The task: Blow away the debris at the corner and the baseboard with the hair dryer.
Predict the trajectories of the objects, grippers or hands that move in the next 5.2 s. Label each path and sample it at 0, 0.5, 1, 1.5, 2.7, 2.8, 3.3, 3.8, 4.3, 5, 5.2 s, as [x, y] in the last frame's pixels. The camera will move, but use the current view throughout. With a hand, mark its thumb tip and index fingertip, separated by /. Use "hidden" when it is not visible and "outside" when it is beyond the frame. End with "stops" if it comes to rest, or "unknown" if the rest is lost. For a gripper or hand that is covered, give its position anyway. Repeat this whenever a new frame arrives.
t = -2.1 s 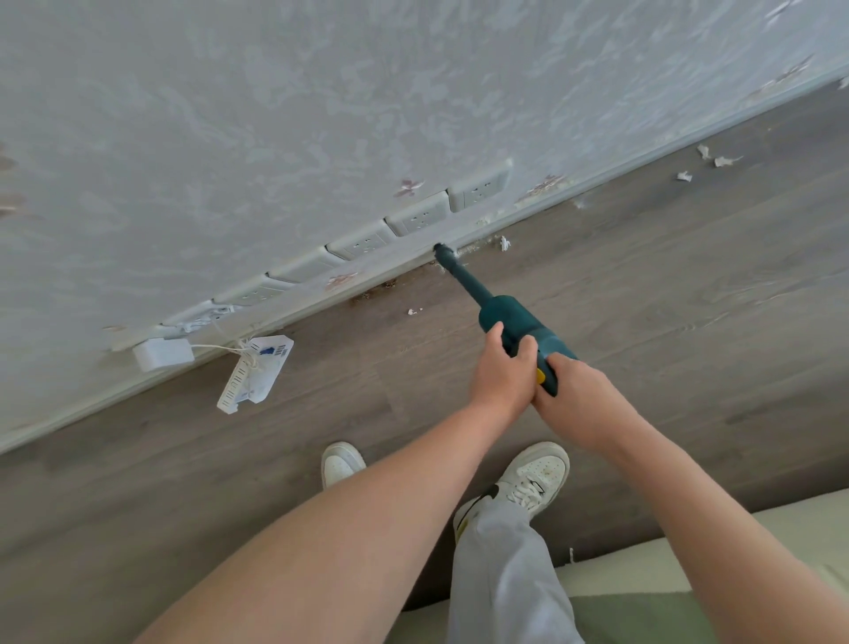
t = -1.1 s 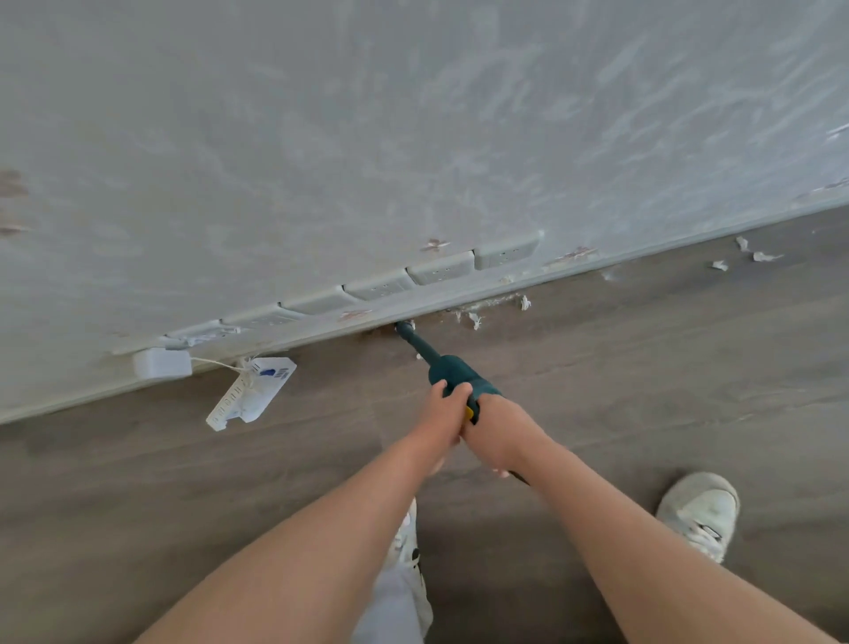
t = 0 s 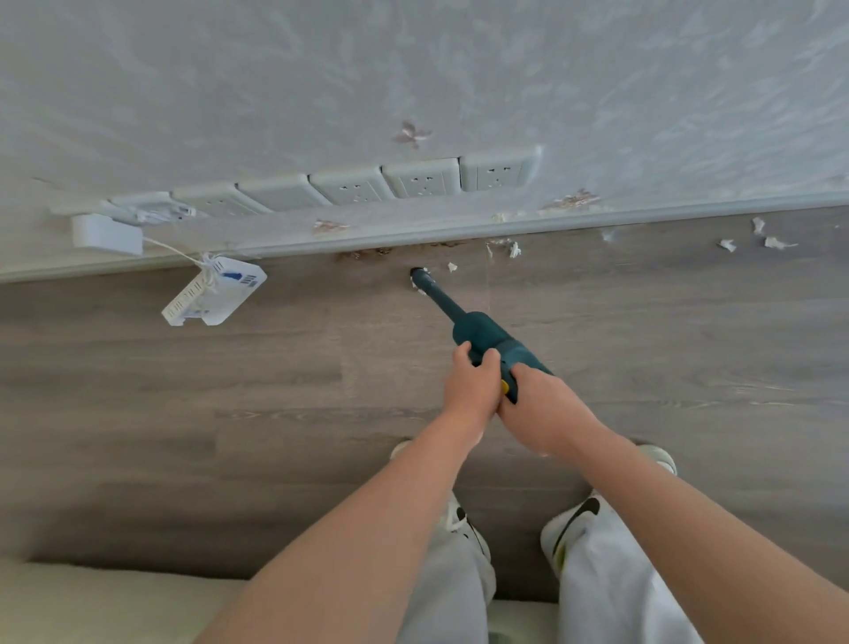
dark green handheld blower with yellow button: [488, 337] [546, 334] [608, 324] [571, 310] [663, 308] [638, 304] [697, 305] [687, 315] [753, 299] outside outside
left hand: [495, 354]/[474, 343] [552, 347]/[528, 334] [623, 339]/[587, 324] [574, 324]/[563, 320] [671, 325]/[628, 310] [652, 320]/[601, 303] [718, 329]/[649, 301] [666, 312]/[639, 321] [719, 291]/[693, 299] outside outside
right hand: [498, 389]/[506, 394] [556, 387]/[563, 391] [614, 384]/[625, 391] [579, 362]/[587, 364] [682, 382]/[711, 396] [656, 373]/[682, 387] [715, 365]/[749, 391] [724, 355]/[744, 382] [803, 365]/[832, 378] outside outside

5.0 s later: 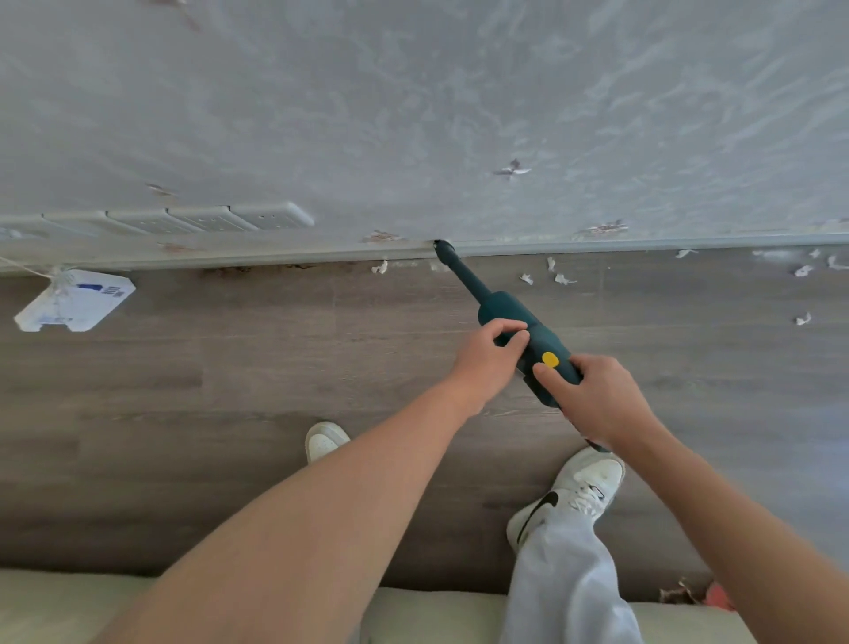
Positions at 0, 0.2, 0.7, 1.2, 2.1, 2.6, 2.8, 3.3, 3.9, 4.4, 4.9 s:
dark green handheld blower with yellow button: [524, 328] [532, 324] [498, 334] [428, 329] [467, 314] [490, 327] [456, 322] [514, 329] [546, 315] [563, 314] [658, 311]
left hand: [523, 331]/[527, 325] [529, 327]/[535, 320] [500, 340]/[504, 318] [423, 337]/[423, 317] [460, 327]/[464, 306] [484, 337]/[486, 316] [450, 332]/[452, 313] [505, 341]/[506, 319] [539, 330]/[531, 304] [561, 326]/[540, 303] [653, 322]/[624, 293]
right hand: [538, 363]/[557, 396] [543, 368]/[566, 394] [502, 379]/[526, 402] [433, 362]/[461, 383] [466, 345]/[491, 364] [489, 360]/[516, 381] [459, 354]/[483, 373] [518, 366]/[545, 390] [558, 356]/[590, 383] [576, 355]/[608, 379] [689, 357]/[730, 380]

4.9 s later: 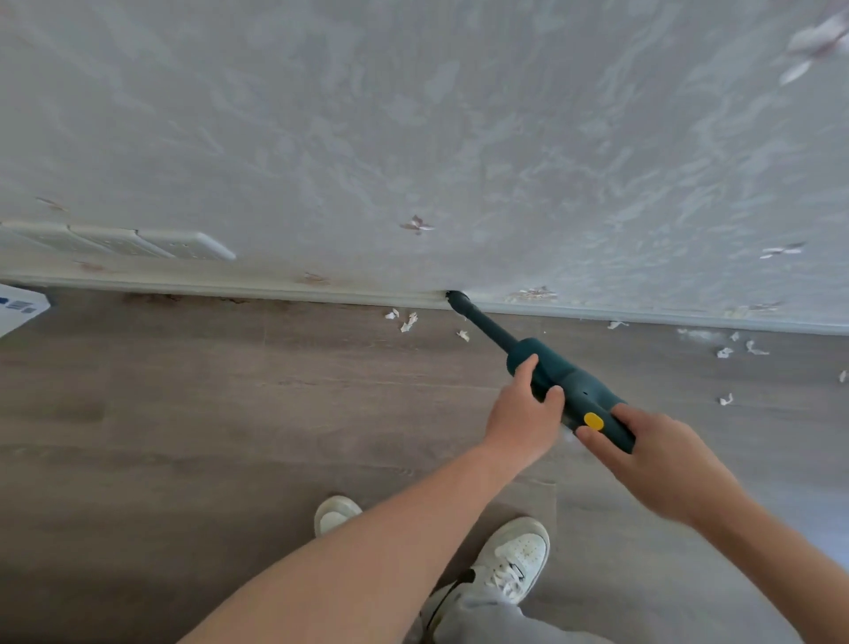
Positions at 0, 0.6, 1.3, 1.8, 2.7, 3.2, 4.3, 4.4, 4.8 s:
dark green handheld blower with yellow button: [557, 377] [542, 377] [535, 390] [501, 387] [490, 372] [477, 374] [573, 389] [549, 385] [599, 395]
left hand: [554, 388]/[534, 356] [538, 376]/[520, 339] [525, 389]/[512, 350] [495, 384]/[471, 358] [480, 381]/[458, 355] [467, 378]/[452, 356] [566, 397]/[541, 368] [541, 391]/[519, 365] [591, 406]/[565, 374]
right hand: [578, 427]/[617, 455] [560, 411]/[590, 437] [547, 423]/[576, 450] [524, 425]/[551, 446] [512, 406]/[531, 418] [497, 407]/[520, 419] [603, 430]/[630, 447] [575, 424]/[597, 440] [628, 440]/[657, 458]

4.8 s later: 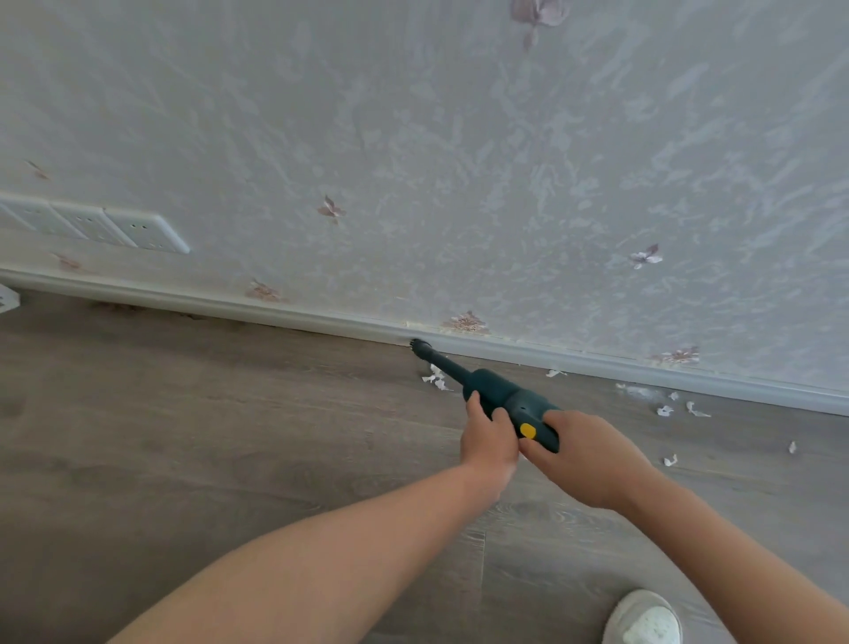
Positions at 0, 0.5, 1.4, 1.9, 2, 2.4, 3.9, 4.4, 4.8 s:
dark green handheld blower with yellow button: [500, 396] [503, 380] [586, 396] [570, 413] [538, 412] [529, 412] [539, 413] [601, 431] [604, 429]
left hand: [497, 413]/[480, 388] [494, 398]/[481, 373] [570, 407]/[552, 383] [556, 419]/[534, 400] [528, 419]/[510, 401] [517, 419]/[498, 402] [534, 420]/[512, 404] [588, 441]/[560, 416] [592, 438]/[569, 414]
right hand: [519, 432]/[549, 453] [518, 410]/[549, 433] [609, 428]/[643, 453] [597, 449]/[628, 471] [563, 446]/[590, 465] [549, 444]/[575, 463] [558, 445]/[579, 464] [632, 464]/[664, 491] [621, 462]/[644, 483]

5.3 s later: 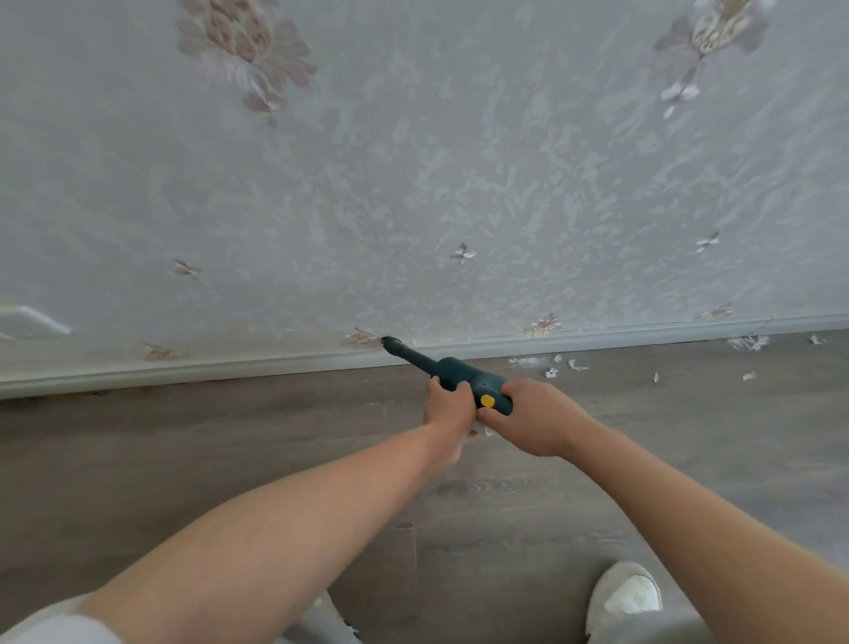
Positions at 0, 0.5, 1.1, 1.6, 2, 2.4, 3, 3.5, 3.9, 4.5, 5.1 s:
dark green handheld blower with yellow button: [466, 380] [555, 379] [543, 378] [541, 405] [519, 385] [528, 369] [508, 362] [582, 354] [631, 363] [630, 362] [545, 380]
left hand: [462, 388]/[444, 375] [548, 391]/[526, 371] [533, 387]/[512, 374] [534, 411]/[513, 403] [515, 391]/[494, 384] [520, 392]/[509, 375] [501, 383]/[500, 374] [581, 370]/[575, 366] [621, 382]/[627, 372] [611, 378]/[600, 361] [523, 395]/[506, 375]
right hand: [479, 405]/[508, 420] [571, 404]/[603, 422] [562, 403]/[592, 421] [562, 428]/[592, 445] [541, 400]/[562, 412] [545, 379]/[566, 395] [534, 384]/[552, 387] [616, 385]/[635, 386] [665, 394]/[683, 395] [672, 380]/[686, 383] [585, 401]/[604, 401]

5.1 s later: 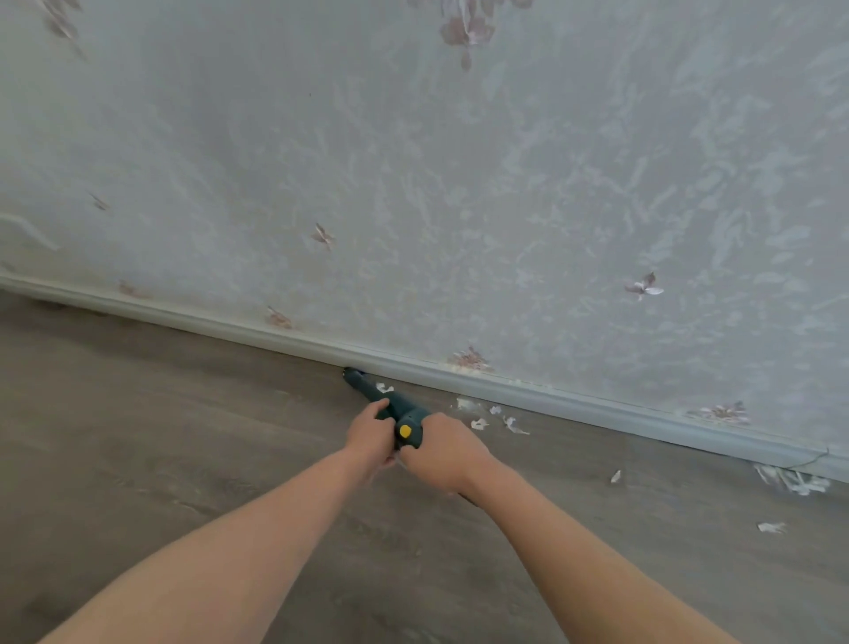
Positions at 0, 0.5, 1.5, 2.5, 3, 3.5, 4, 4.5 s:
dark green handheld blower with yellow button: [399, 413] [530, 448] [548, 438] [581, 445] [682, 472] [565, 436] [587, 470] [605, 482]
left hand: [389, 428]/[389, 401] [511, 443]/[503, 415] [529, 451]/[519, 400] [535, 411]/[542, 411] [623, 432]/[628, 437] [517, 398]/[520, 404] [534, 435]/[552, 446] [595, 480]/[588, 486]
right hand: [410, 448]/[421, 455] [562, 497]/[575, 507] [587, 477]/[607, 493] [626, 481]/[650, 499] [744, 511]/[779, 538] [602, 462]/[630, 476] [633, 501]/[663, 522] [638, 500]/[668, 525]

